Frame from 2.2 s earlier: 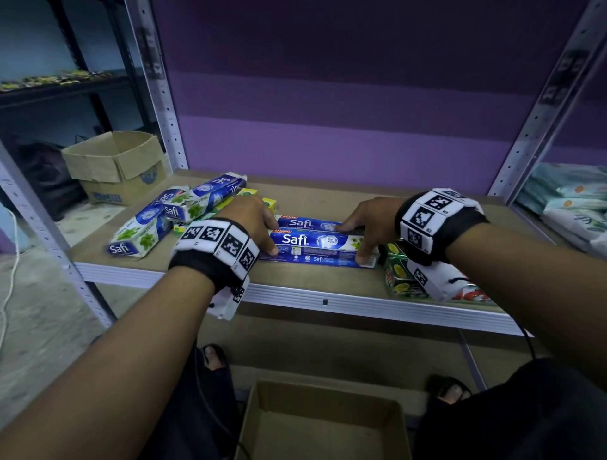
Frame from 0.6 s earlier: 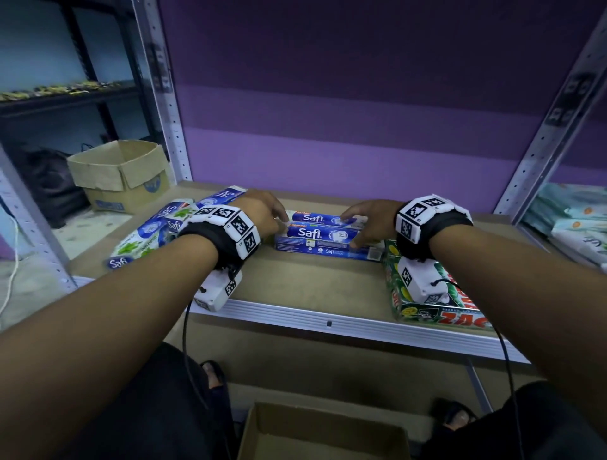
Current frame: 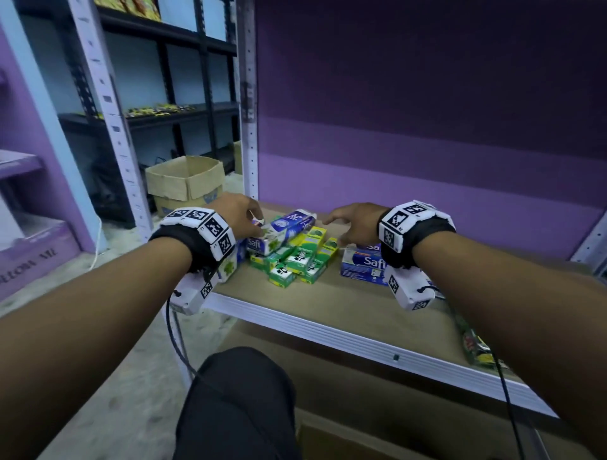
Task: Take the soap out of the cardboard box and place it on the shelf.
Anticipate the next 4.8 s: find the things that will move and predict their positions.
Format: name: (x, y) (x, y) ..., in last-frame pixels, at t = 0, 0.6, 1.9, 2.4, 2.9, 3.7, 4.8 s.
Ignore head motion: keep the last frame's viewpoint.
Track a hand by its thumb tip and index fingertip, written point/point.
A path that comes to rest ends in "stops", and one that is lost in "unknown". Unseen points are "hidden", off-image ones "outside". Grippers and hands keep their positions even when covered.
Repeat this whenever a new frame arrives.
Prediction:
blue Safi toothpaste box: (282, 231) (276, 233) (270, 242) (291, 218) (352, 215) (412, 250) (393, 293)
blue Safi toothpaste box: (233, 256) (232, 246) (231, 248) (236, 239) (294, 210) (341, 210) (335, 219)
left hand: (262, 231)/(259, 219) (238, 262)/(228, 239) (233, 263)/(225, 243) (232, 256)/(227, 234) (294, 227)/(283, 205) (345, 231)/(324, 210) (339, 233)/(320, 219)
right hand: (339, 240)/(324, 220) (296, 237)/(280, 210) (264, 231)/(272, 230) (281, 220)/(279, 203) (361, 222)/(358, 189) (432, 259)/(424, 232) (413, 297)/(402, 279)

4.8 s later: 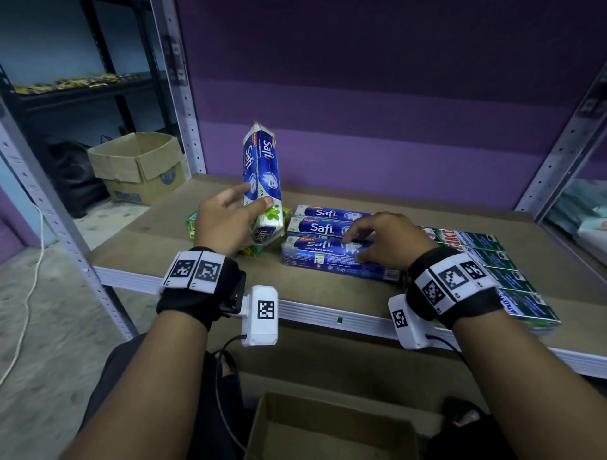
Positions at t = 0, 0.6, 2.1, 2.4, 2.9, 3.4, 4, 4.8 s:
blue Safi toothpaste box: (263, 184) (282, 185) (324, 193) (335, 210) (333, 264) (337, 282) stops
left hand: (271, 199)/(254, 185) (289, 197)/(272, 187) (285, 183)/(266, 158) (299, 214)/(284, 182) (293, 267)/(284, 248) (295, 288)/(298, 259) (297, 286)/(300, 261) (298, 291)/(302, 263)
right hand: (356, 259)/(345, 242) (371, 258)/(357, 246) (393, 202)/(388, 195) (388, 242)/(395, 207) (387, 290)/(390, 269) (385, 300)/(383, 277) (347, 212)/(353, 200) (353, 227)/(355, 216)

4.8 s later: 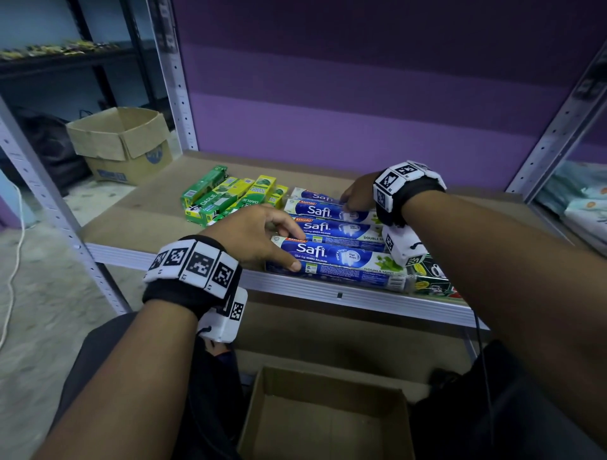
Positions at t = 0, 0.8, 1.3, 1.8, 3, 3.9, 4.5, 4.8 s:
blue Safi toothpaste box: (339, 261) (341, 265) (343, 264) (342, 264) (298, 253) stops
green and yellow Darlie box: (205, 186) (205, 186) (205, 186) (205, 186) (196, 180) (136, 191) (103, 192) (98, 186)
green and yellow Darlie box: (254, 194) (254, 194) (254, 194) (254, 194) (248, 211) (214, 196) (169, 213) (156, 211)
left hand: (300, 266)/(304, 239) (304, 272)/(302, 217) (309, 265)/(304, 215) (311, 269)/(315, 225) (198, 195)/(202, 185) (138, 195)/(135, 196) (131, 202)/(132, 198) (134, 202)/(134, 198)
right hand: (352, 206)/(352, 195) (332, 241)/(327, 211) (362, 290)/(338, 220) (361, 288)/(338, 218) (241, 195)/(242, 195) (200, 190)/(200, 182) (153, 202)/(159, 196) (168, 201)/(161, 196)

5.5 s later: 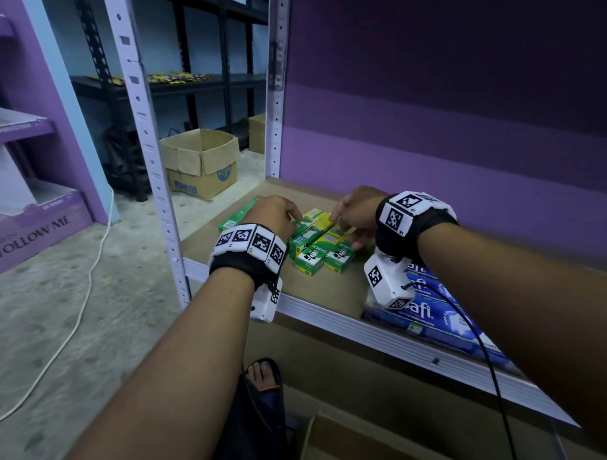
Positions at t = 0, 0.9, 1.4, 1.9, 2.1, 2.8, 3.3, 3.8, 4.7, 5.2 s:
green and yellow Darlie box: (303, 224) (295, 222) (259, 212) (256, 213) (256, 211) (252, 213) (250, 215) (250, 215) (250, 215) (269, 205)
green and yellow Darlie box: (309, 235) (310, 237) (297, 246) (280, 242) (263, 238) (283, 210) (278, 219) stops
green and yellow Darlie box: (316, 254) (316, 254) (316, 254) (316, 254) (316, 254) (316, 254) (323, 246) (305, 243) (327, 251) (322, 251)
green and yellow Darlie box: (342, 253) (342, 253) (342, 253) (342, 253) (342, 253) (342, 253) (348, 251) (339, 255) (351, 209) (335, 217)
left hand: (294, 226)/(302, 221) (286, 228)/(284, 219) (256, 212)/(253, 207) (248, 211)/(250, 213) (248, 213)/(249, 213) (296, 210)/(292, 206) (325, 266)/(319, 243) (284, 248)/(298, 228) (287, 236)/(308, 230) (273, 218)/(277, 208)
right hand: (343, 226)/(331, 225) (326, 227)/(319, 225) (298, 227)/(303, 229) (281, 236)/(278, 229) (272, 233)/(269, 229) (333, 219)/(320, 218) (370, 245)/(352, 240) (353, 264)/(329, 247) (349, 194)/(354, 188) (318, 199)/(328, 192)

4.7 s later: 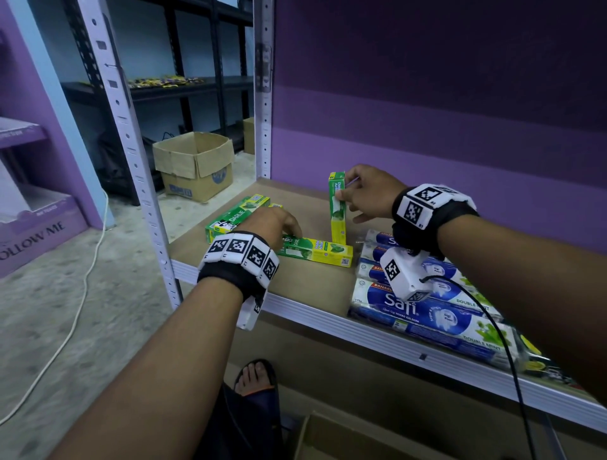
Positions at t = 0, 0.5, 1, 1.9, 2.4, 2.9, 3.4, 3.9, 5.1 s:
green and yellow Darlie box: (237, 216) (257, 205) (252, 206) (253, 205) (255, 206) (255, 206) (254, 206) (243, 211) (243, 214)
green and yellow Darlie box: (259, 219) (259, 219) (259, 219) (259, 219) (259, 219) (259, 219) (259, 219) (259, 219) (251, 238)
green and yellow Darlie box: (316, 250) (311, 250) (311, 250) (310, 251) (309, 243) (319, 237) (317, 235) (308, 232) (308, 232)
green and yellow Darlie box: (338, 208) (319, 215) (298, 225) (309, 236) (310, 230) (320, 225) (320, 223) (308, 221) (308, 221)
left hand: (275, 236)/(297, 230) (261, 218)/(265, 209) (253, 229)/(253, 210) (253, 233)/(251, 213) (255, 233)/(252, 214) (258, 229)/(252, 213) (259, 226)/(253, 214) (240, 218)/(230, 207) (236, 222)/(228, 209)
right hand: (335, 193)/(341, 186) (305, 198)/(315, 192) (287, 225)/(305, 217) (321, 255)/(310, 229) (323, 250)/(310, 224) (333, 245)/(319, 219) (334, 242)/(323, 217) (298, 229)/(283, 215) (281, 240)/(257, 232)

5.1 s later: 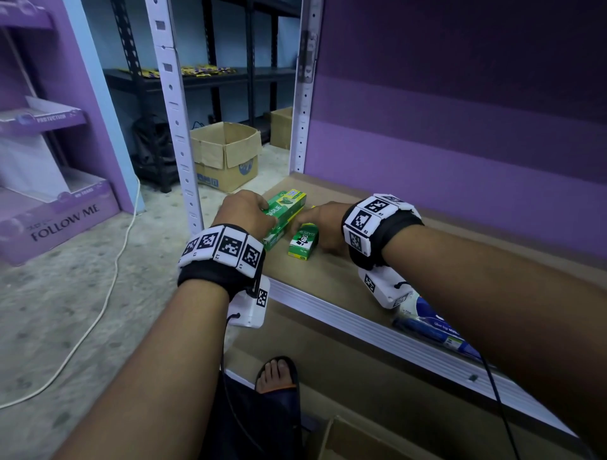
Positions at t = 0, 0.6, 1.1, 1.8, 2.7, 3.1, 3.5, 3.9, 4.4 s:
green and yellow Darlie box: (282, 209) (283, 207) (294, 205) (292, 196) (312, 207) (342, 223) (343, 231) (340, 253) (346, 253)
green and yellow Darlie box: (304, 238) (321, 202) (377, 224) (360, 237) (377, 249) stops
left hand: (274, 217)/(266, 203) (279, 222)/(269, 203) (275, 209)/(273, 192) (275, 201)/(268, 185) (289, 209)/(292, 190) (315, 221)/(323, 207) (320, 223)/(320, 208) (309, 245)/(316, 230) (315, 243)/(316, 226)
right hand: (320, 239)/(294, 228) (323, 209)/(312, 189) (342, 206)/(348, 195) (344, 237)/(335, 212) (355, 233)/(361, 194) (368, 251)/(366, 215) (370, 244)/(362, 221) (361, 256)/(354, 244) (367, 258)/(359, 246)

